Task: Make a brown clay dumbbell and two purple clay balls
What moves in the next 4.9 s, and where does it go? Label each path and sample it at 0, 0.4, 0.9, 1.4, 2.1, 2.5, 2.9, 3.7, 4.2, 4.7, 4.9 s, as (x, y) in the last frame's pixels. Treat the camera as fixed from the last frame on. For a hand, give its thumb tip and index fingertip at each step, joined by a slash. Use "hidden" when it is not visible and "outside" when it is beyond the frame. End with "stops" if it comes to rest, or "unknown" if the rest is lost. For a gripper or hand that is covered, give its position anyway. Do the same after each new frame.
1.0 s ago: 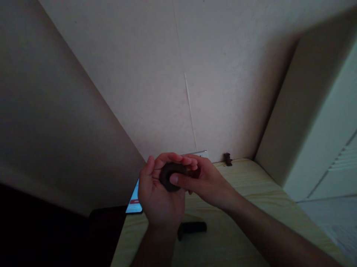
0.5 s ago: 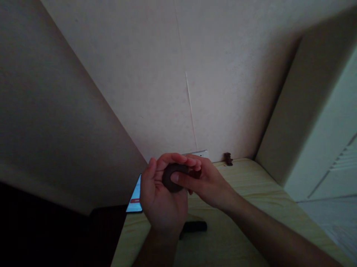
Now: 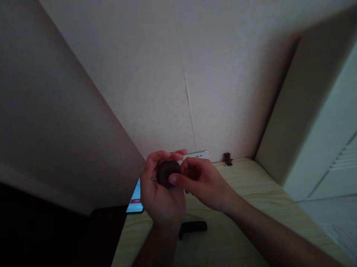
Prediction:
brown clay disc: (168, 173) (180, 170) (174, 175) (176, 176) (173, 171) (180, 172) (173, 174) (174, 175) (172, 176) (178, 168) (181, 168)
left hand: (148, 160)/(169, 158) (161, 152)/(188, 150) (162, 155)/(186, 164) (164, 156)/(187, 166) (158, 156)/(174, 154) (163, 156)/(190, 153) (156, 159)/(179, 164) (156, 159)/(181, 163) (154, 159)/(178, 162) (164, 163)/(178, 144) (163, 153)/(188, 144)
right hand: (168, 179)/(182, 180) (181, 171)/(190, 169) (173, 177)/(193, 158) (173, 179)/(189, 159) (173, 170)/(182, 177) (179, 171)/(194, 171) (171, 172)/(185, 162) (171, 174)/(186, 166) (171, 174)/(182, 166) (180, 164)/(183, 163) (182, 163)/(187, 161)

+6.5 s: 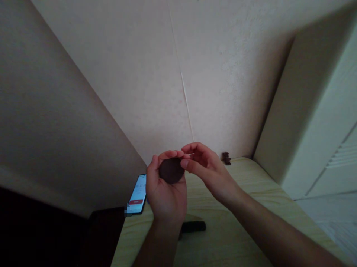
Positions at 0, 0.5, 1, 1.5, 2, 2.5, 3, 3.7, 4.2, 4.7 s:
brown clay disc: (171, 171) (175, 172) (167, 166) (178, 162) (225, 179) (229, 194) (223, 199) (203, 219) stops
left hand: (155, 155)/(173, 156) (159, 156)/(181, 157) (154, 154)/(163, 150) (162, 155)/(173, 148) (186, 199)/(185, 194) (191, 231)/(195, 222) (192, 225)/(191, 218) (196, 231)/(196, 224) (196, 229)/(195, 222) (197, 231)/(196, 222)
right hand: (177, 162)/(183, 153) (170, 172)/(180, 156) (182, 157)/(190, 146) (174, 178)/(180, 151) (248, 178)/(209, 170) (236, 183)/(217, 191) (231, 188)/(213, 195) (208, 234)/(200, 208) (207, 235)/(201, 209) (207, 232)/(200, 212)

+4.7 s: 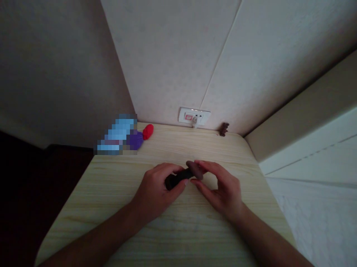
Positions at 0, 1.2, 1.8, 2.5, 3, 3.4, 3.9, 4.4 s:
brown clay disc: (195, 170) (197, 176) (195, 174) (188, 171) stops
black clay rod with brown end: (178, 178) (178, 183) (178, 182) (181, 196) stops
left hand: (184, 180)/(185, 172) (187, 184)/(188, 179) (187, 183)/(186, 178) (191, 180)/(189, 191) stops
right hand: (196, 182)/(199, 163) (202, 185)/(200, 170) (199, 185)/(197, 169) (200, 176)/(188, 164) (194, 174)/(186, 166) stops

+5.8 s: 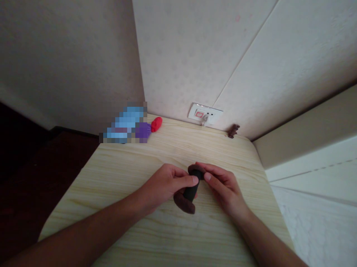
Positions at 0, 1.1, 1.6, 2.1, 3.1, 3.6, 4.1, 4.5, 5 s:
left hand: (200, 179)/(195, 192) (201, 179)/(197, 190) (200, 179)/(197, 188) (200, 178)/(197, 188) (204, 179)/(199, 185) (205, 180)/(199, 183) (206, 182)/(199, 187) (203, 181)/(198, 184) (201, 179)/(196, 183)

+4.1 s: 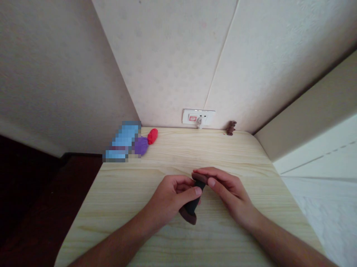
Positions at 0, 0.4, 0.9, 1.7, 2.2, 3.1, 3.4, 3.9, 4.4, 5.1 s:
brown clay disc: (200, 178) (199, 178) (198, 176) (196, 171) (196, 171) (202, 178) (201, 178) (201, 178) (202, 179) (209, 187)
black clay rod with brown end: (192, 205) (191, 206) (190, 204) (191, 197) (192, 197) (192, 203) (190, 203) (190, 203) (191, 202) (191, 188)
left hand: (206, 189)/(200, 194) (203, 188)/(200, 191) (201, 186)/(198, 190) (201, 179)/(198, 184) (202, 180)/(200, 186) (204, 187)/(204, 190) (203, 187)/(202, 192) (204, 185)/(203, 192) (205, 186)/(203, 191) (206, 194)/(208, 184)
right hand: (208, 180)/(198, 172) (207, 180)/(196, 171) (206, 180)/(196, 167) (206, 176)/(201, 167) (206, 178)/(203, 173) (208, 184)/(202, 172) (208, 184)/(201, 173) (207, 185)/(201, 173) (208, 186)/(204, 173) (219, 186)/(216, 177)

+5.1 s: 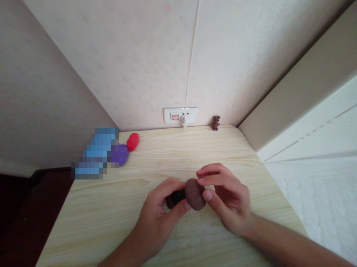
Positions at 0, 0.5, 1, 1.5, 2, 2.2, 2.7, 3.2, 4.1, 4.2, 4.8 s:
brown clay disc: (195, 194) (195, 194) (194, 194) (196, 195) (194, 194) (195, 194) (195, 192) (196, 194) (192, 183) stops
black clay rod with brown end: (176, 197) (176, 197) (176, 197) (176, 198) (176, 197) (176, 197) (174, 196) (175, 196) (183, 206) stops
left hand: (193, 201)/(194, 190) (194, 199)/(195, 190) (192, 199)/(195, 189) (190, 199)/(195, 188) (189, 198)/(194, 185) (189, 198)/(196, 186) (190, 199)/(194, 184) (191, 197)/(195, 185) (190, 191)/(193, 185) stops
right hand: (204, 192)/(199, 184) (203, 192)/(199, 191) (200, 195)/(197, 192) (200, 193)/(194, 176) (199, 191)/(189, 177) (197, 191)/(188, 177) (207, 181)/(189, 174) (202, 189)/(189, 180) (198, 203)/(199, 183) (199, 202)/(200, 184) (200, 201)/(201, 181)

